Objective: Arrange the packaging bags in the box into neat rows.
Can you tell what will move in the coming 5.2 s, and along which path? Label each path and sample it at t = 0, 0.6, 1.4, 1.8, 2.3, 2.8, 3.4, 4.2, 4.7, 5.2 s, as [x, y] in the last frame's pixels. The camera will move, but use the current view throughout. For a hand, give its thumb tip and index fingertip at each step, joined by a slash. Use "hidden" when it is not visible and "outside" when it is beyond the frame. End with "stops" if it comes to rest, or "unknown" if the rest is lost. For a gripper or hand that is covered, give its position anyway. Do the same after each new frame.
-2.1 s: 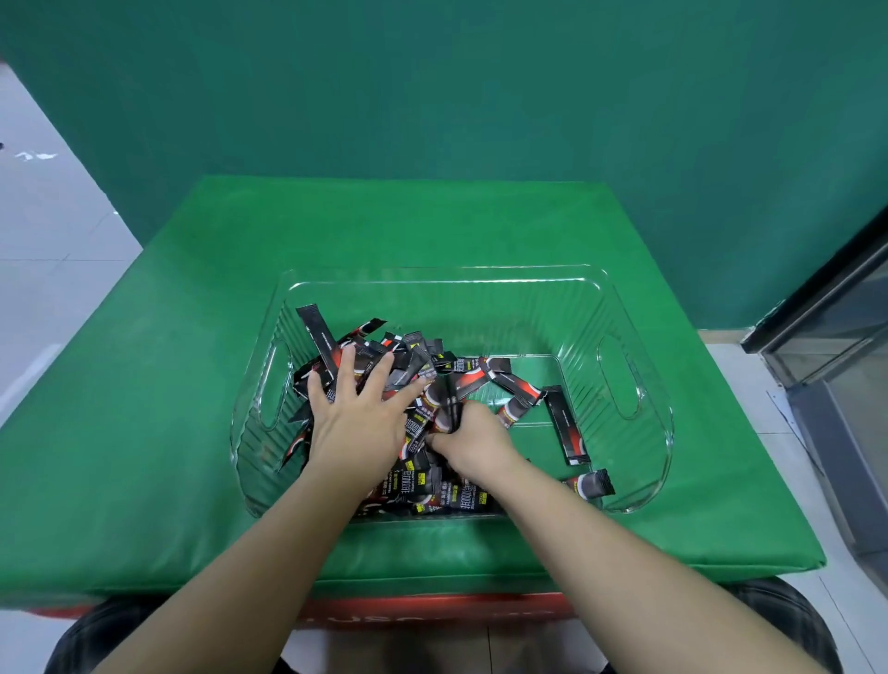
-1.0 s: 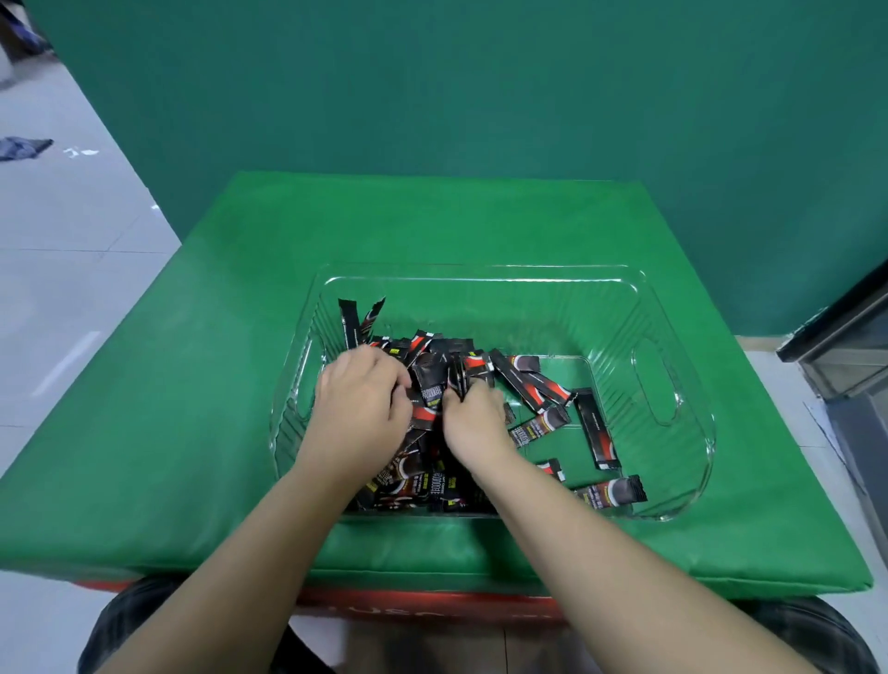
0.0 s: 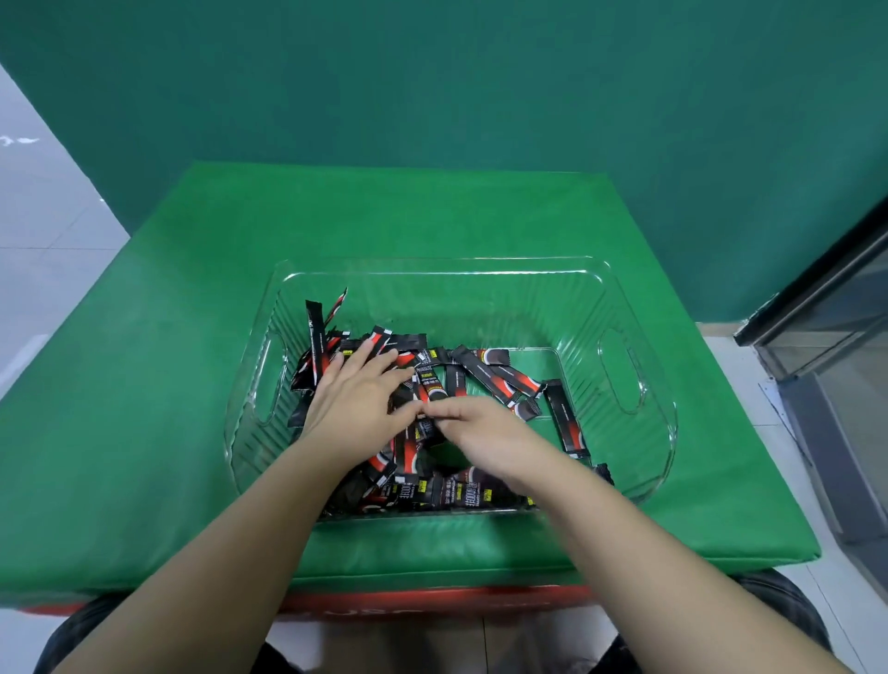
black coffee sachet with yellow label: hidden hidden hidden hidden hidden hidden hidden [449, 477] [449, 477] [476, 481]
bunch of black coffee sachets: [465, 489] [459, 473] [451, 427] [490, 387] [441, 407] [406, 375] hidden hidden hidden hidden
left hand: [423, 391]/[416, 355] [414, 413]/[419, 355] [400, 399]/[415, 352] [395, 397]/[408, 341] [421, 412]/[436, 393] [437, 449]/[441, 407] [416, 456]/[411, 437] [454, 419]/[430, 429] [431, 405]/[452, 376] [463, 424]/[435, 424]
right hand: [445, 421]/[417, 406] [455, 504]/[465, 454] [442, 481]/[463, 473] [481, 408]/[488, 417] [477, 387]/[487, 372] [473, 417]/[434, 387] [457, 400]/[461, 384] [482, 425]/[463, 384] [484, 426]/[481, 411] [486, 429]/[485, 413]

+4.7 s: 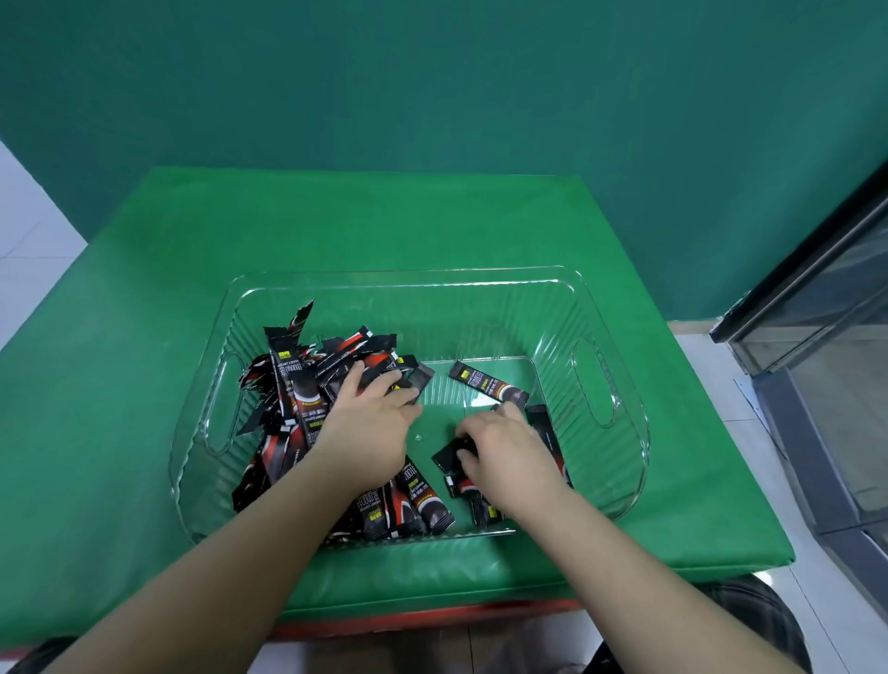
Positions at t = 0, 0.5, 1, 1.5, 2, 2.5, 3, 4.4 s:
black coffee sachet with yellow label: [490, 385] [490, 385] [490, 385] [484, 365] stops
black and red coffee sachet: hidden hidden [476, 400] [478, 387] [484, 407] [489, 401] [497, 379] [495, 379]
black and red coffee sachet: hidden hidden [478, 463] [478, 463] [478, 463] [478, 463] [468, 430] [473, 404]
black and red coffee sachet: [548, 441] [548, 441] [548, 441] [538, 430] [527, 419] hidden hidden [486, 422]
black coffee sachet with yellow label: [423, 496] [449, 502] [448, 500] [448, 500] [448, 500] [448, 500] [448, 500] [448, 487]
left hand: [403, 422]/[425, 390] [436, 441]/[408, 440] [403, 437]/[415, 379] [434, 442]/[415, 381] [434, 440]/[417, 381] [433, 439]/[416, 381] [447, 465]/[426, 391] [409, 447]/[415, 412]
right hand: [458, 442]/[455, 425] [461, 445]/[460, 427] [499, 429]/[463, 395] [509, 411]/[473, 361] [511, 470]/[517, 438] [528, 464]/[509, 430] [492, 440]/[496, 415] [453, 481]/[455, 484]

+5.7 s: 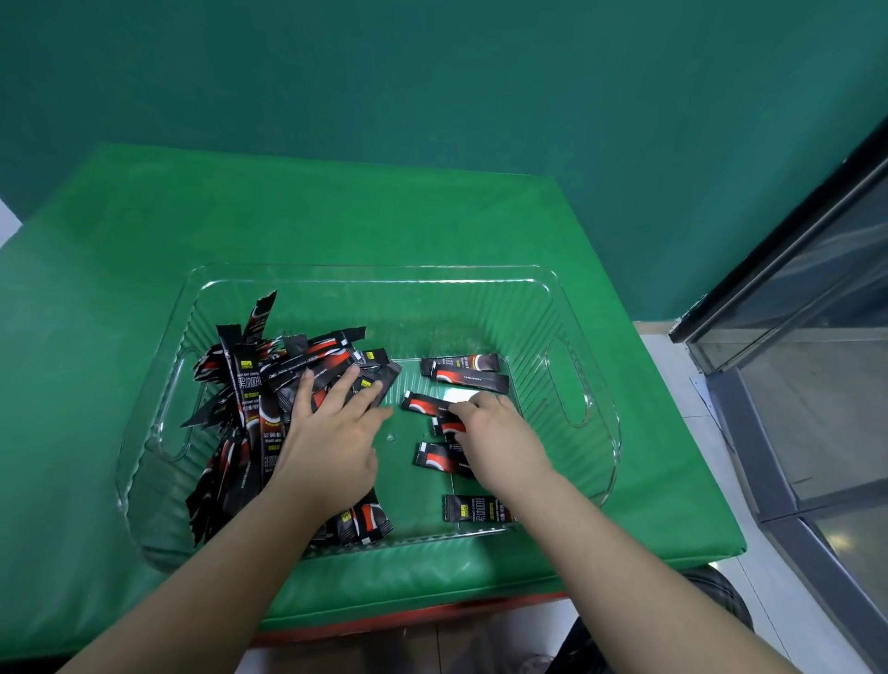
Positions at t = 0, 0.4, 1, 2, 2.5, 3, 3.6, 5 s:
black and red coffee sachet: [438, 407] [426, 416] [426, 416] [428, 418] [459, 407] [479, 398] stops
black and red coffee sachet: [462, 427] [462, 427] [462, 427] [462, 427] [462, 427] [462, 427] [467, 439] [485, 417]
left hand: [374, 431]/[396, 386] [361, 460]/[382, 417] [359, 459]/[378, 416] [357, 460]/[378, 417] [363, 449]/[382, 409] [359, 465]/[376, 422] stops
right hand: [465, 434]/[454, 400] [437, 401]/[450, 364] [409, 404]/[426, 364] [431, 425]/[425, 395] [491, 415]/[461, 388] [417, 441]/[435, 399] [483, 448]/[464, 429] [427, 455]/[446, 404]

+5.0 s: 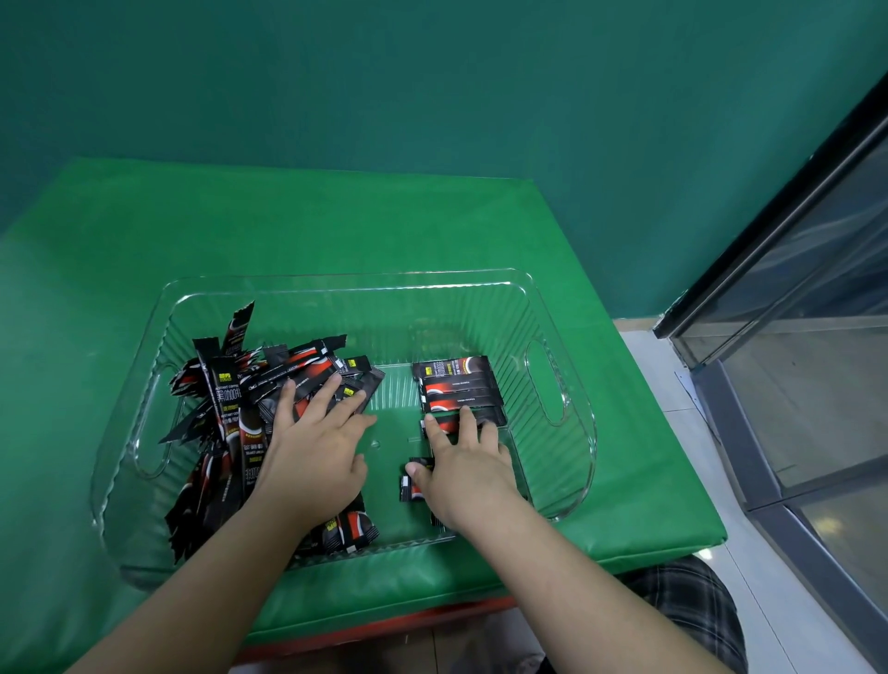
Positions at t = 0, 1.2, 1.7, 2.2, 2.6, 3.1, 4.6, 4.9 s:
black coffee sachet with yellow label: hidden [448, 467] [466, 455] [472, 450] [466, 450] [465, 443] [456, 445] [456, 445]
black and red coffee sachet: [434, 488] [434, 488] [434, 488] [434, 488] [434, 488] [434, 488] [457, 476] [457, 487]
left hand: [346, 469]/[359, 429] [363, 438]/[379, 395] [357, 451]/[372, 411] [362, 441]/[376, 398] stops
right hand: [411, 460]/[429, 408] [459, 472]/[447, 444] [431, 470]/[433, 438] [413, 472]/[434, 440] [439, 481]/[447, 451] [435, 478]/[448, 443] [490, 451]/[465, 448] [463, 484]/[454, 462]

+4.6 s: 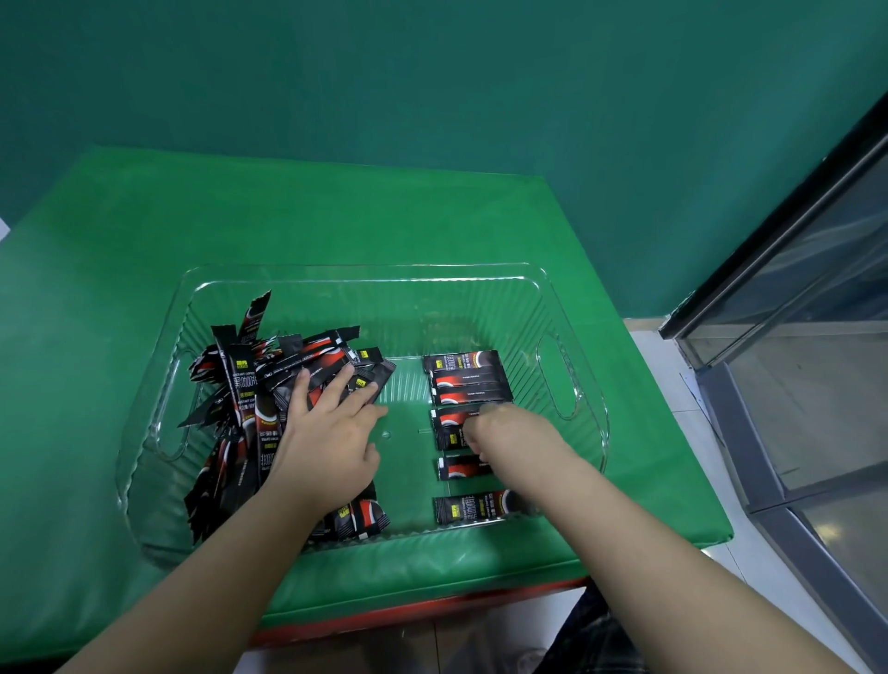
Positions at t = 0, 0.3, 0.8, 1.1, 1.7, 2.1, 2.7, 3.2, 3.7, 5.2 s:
black coffee sachet with yellow label: [477, 507] [477, 507] [475, 507] [476, 505] [500, 475] [500, 475] [480, 479] [481, 480] [481, 478] hidden
black and red coffee sachet: hidden hidden hidden hidden hidden [385, 491] [477, 505] [477, 505] [477, 505] [462, 513]
left hand: [374, 429]/[390, 387] [373, 428]/[389, 387] [371, 435]/[386, 397] [373, 429]/[389, 389] [360, 412]/[382, 379] stops
right hand: [500, 444]/[475, 441] [472, 476]/[463, 454] [472, 501]/[471, 478] [484, 497]/[481, 482] [355, 507]/[379, 500] [391, 501]/[398, 492] [482, 470]/[478, 455] [475, 473]/[472, 461] [480, 480]/[475, 457] [467, 486]/[415, 511]

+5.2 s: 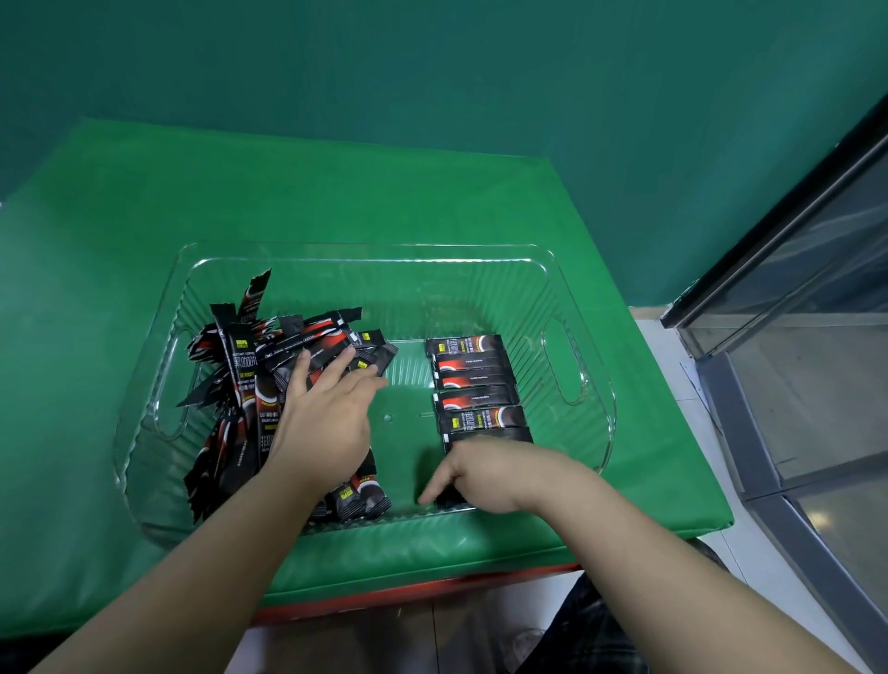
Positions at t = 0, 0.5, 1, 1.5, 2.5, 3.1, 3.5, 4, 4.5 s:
black and red coffee sachet: [465, 496] [486, 485] stops
black coffee sachet with yellow label: hidden hidden hidden hidden [360, 338] [360, 338] [360, 338] [367, 335] [447, 344]
left hand: [357, 394]/[385, 358] [356, 394]/[384, 357] [357, 395]/[385, 357] [356, 395]/[384, 358] [357, 394]/[385, 358] [357, 395]/[385, 358] [348, 417]/[374, 377] [352, 411]/[359, 383] [346, 423]/[360, 381]
right hand: [470, 470]/[417, 494] [515, 441]/[456, 435] [519, 466]/[461, 468] [526, 457]/[464, 435] [508, 444]/[465, 396] [482, 435]/[463, 386] [402, 370]/[398, 339] [381, 352]/[371, 332] [462, 351]/[471, 300]

